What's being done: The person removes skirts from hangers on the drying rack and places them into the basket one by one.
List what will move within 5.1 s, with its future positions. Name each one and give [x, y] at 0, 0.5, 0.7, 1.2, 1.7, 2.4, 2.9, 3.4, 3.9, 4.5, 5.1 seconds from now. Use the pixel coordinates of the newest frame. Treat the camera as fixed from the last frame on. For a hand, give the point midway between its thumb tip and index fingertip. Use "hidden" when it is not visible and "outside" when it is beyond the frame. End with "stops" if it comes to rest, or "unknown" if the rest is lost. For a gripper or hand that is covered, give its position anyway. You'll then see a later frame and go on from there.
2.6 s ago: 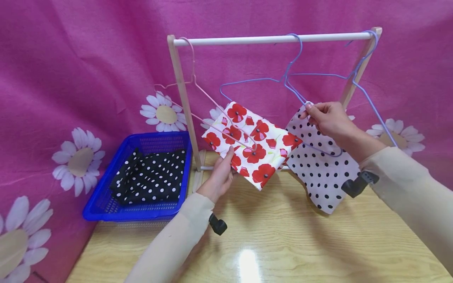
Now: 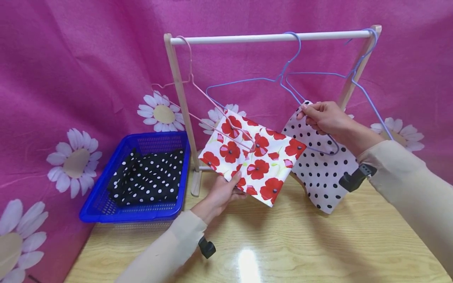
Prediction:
white skirt with red flowers: [251, 157] [248, 158] [248, 158] [246, 159] [246, 159] [252, 164] [254, 165] [250, 164] [248, 164] [248, 165] [251, 167]
left hand: [243, 169] [238, 169] [237, 170] [232, 172] [232, 176] [241, 183] [245, 190] [239, 187] [234, 187] [232, 188] [238, 191]

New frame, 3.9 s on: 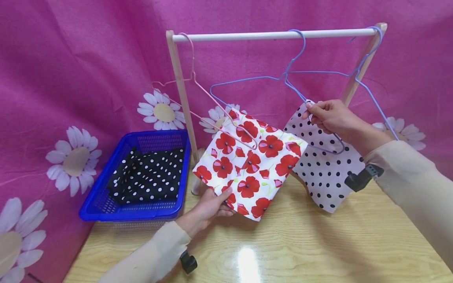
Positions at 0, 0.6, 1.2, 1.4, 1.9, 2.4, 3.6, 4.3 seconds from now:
white skirt with red flowers: [249, 164] [249, 165] [252, 167] [251, 166] [247, 161] [244, 158] [237, 155] [234, 158]
left hand: [235, 187] [232, 187] [238, 191] [236, 191] [226, 181] [217, 170] [202, 164] [204, 170]

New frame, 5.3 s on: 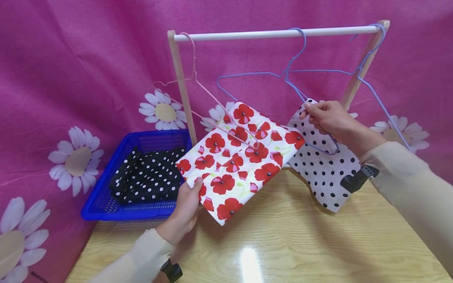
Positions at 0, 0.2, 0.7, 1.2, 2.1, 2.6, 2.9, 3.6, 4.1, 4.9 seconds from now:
white skirt with red flowers: [237, 161] [237, 160] [234, 157] [233, 159] [233, 162] [227, 166] [222, 192] [228, 192] [225, 186] [214, 166]
left hand: [205, 175] [202, 173] [196, 166] [198, 171] [195, 172] [189, 170] [200, 175] [206, 171] [201, 158] [194, 137]

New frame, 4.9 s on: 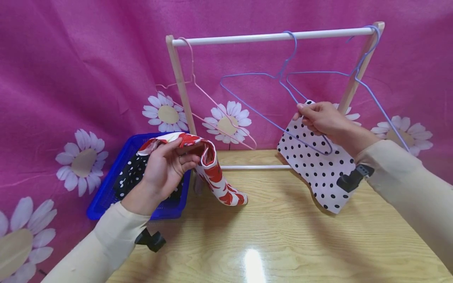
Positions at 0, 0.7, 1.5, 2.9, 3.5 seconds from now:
white skirt with red flowers: [210, 167] [198, 154] [177, 128] [146, 108] [149, 107]
blue wire hanger: [280, 82] [275, 81] [271, 82] stops
left hand: [190, 138] [178, 115] [151, 91] [122, 69] [129, 69]
right hand: [296, 114] [290, 114] [287, 115] stops

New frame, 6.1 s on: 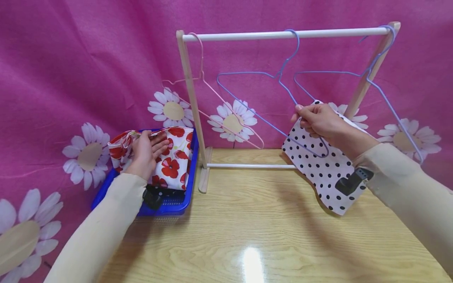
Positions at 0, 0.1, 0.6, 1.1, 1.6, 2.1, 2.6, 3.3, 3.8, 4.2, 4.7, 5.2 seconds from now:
white skirt with red flowers: [164, 157] [164, 158] [165, 158] [165, 158] [165, 159] [165, 159] [165, 159] [165, 163] [166, 164] stops
blue wire hanger: [280, 81] [279, 81] [278, 81] [275, 81] [272, 81] [269, 81] [266, 81] [261, 82] [254, 82] [252, 82] stops
left hand: [160, 132] [160, 132] [163, 133] [164, 134] [167, 135] [166, 135] [167, 136] [168, 140] [169, 144] [169, 146] [175, 147] [176, 143]
right hand: [294, 116] [294, 116] [292, 115] [290, 115] [288, 115] [286, 115] [284, 115] [279, 114] [274, 114] [271, 113] stops

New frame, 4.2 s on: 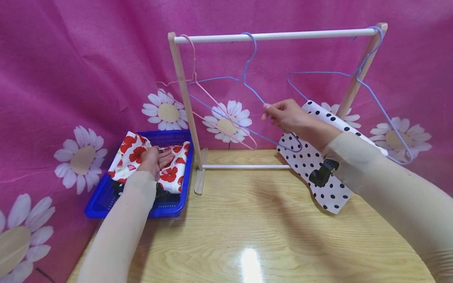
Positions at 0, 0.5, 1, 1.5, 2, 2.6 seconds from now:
blue wire hanger: [244, 83] [242, 83] [242, 84] [240, 83] [237, 84] [233, 83]
left hand: [164, 148] [170, 149] [171, 145] [168, 142] [168, 146] [174, 157]
right hand: [264, 114] [264, 115] [262, 115] [260, 114] [257, 114] [254, 113]

